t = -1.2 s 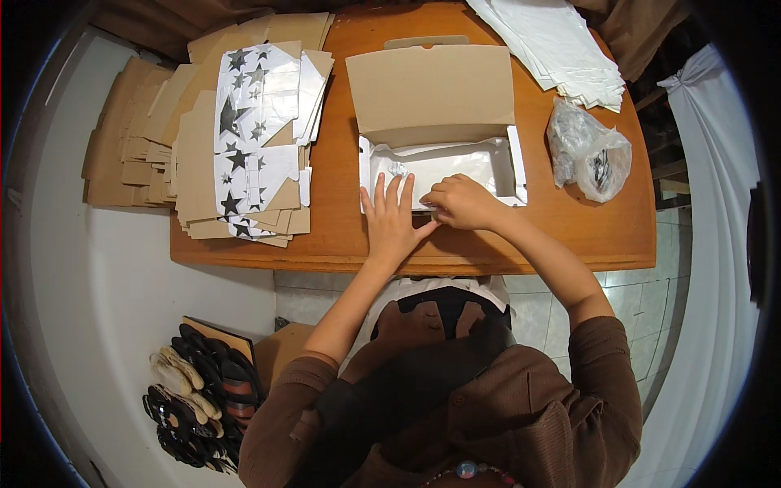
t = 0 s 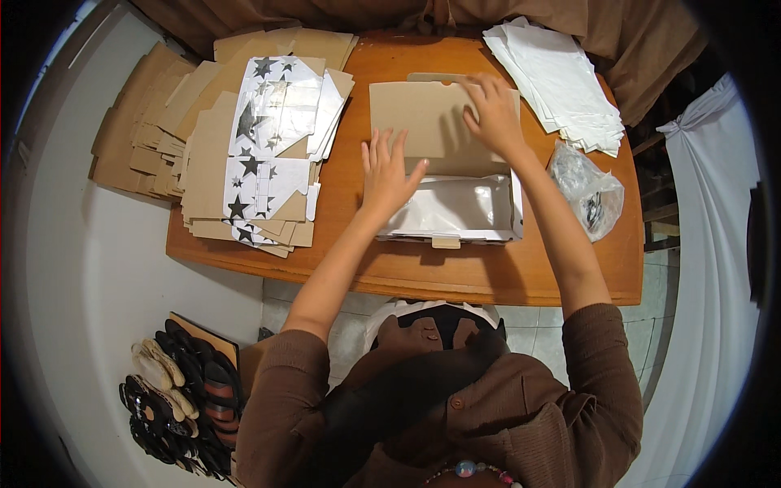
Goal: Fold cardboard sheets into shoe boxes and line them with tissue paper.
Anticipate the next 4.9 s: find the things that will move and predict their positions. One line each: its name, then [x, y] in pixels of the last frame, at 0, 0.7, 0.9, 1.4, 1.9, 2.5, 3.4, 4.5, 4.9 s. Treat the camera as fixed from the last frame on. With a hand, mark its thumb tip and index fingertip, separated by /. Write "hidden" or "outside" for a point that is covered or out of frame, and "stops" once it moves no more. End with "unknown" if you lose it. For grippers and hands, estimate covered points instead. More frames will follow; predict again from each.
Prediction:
star-patterned shoe box: [445, 185] [450, 195] [446, 202] [447, 196] stops
left hand: [428, 166]/[403, 132] [407, 154]/[419, 135] [406, 187]/[416, 178] [404, 208]/[421, 190] [413, 225]/[423, 199] [413, 232]/[420, 218] [419, 241]/[421, 233] [434, 241]/[433, 235] [431, 245]/[438, 237]
right hand: [469, 106]/[460, 80] [494, 167]/[489, 156] [489, 200]/[488, 182] [478, 226]/[472, 202] [477, 231]/[470, 208] [472, 240]/[469, 218] [465, 247]/[470, 239] [459, 254]/[455, 246] [457, 253]/[453, 240]

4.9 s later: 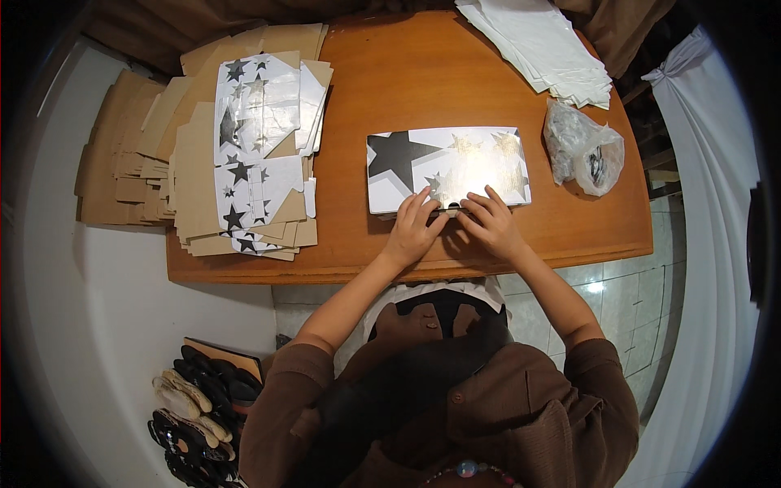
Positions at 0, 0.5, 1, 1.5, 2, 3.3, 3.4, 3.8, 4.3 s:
star-patterned shoe box: [447, 168] [446, 168] [445, 169] [447, 169] [445, 168] [452, 151] [454, 143] [447, 143] [371, 211]
left hand: [439, 223]/[445, 214] [438, 218]/[445, 211] [437, 216]/[441, 207] [458, 211]/[452, 177] [466, 211]/[459, 169] [440, 240]/[406, 166] [443, 224]/[412, 159] [430, 209]/[447, 177] [416, 274]/[383, 248]
right hand: [467, 228]/[461, 215] [467, 229]/[461, 212] [465, 225]/[461, 211] [475, 196]/[468, 181] [466, 136]/[467, 126] [505, 174]/[504, 149] [508, 167]/[506, 134] [473, 220]/[477, 168] [431, 237]/[401, 228]

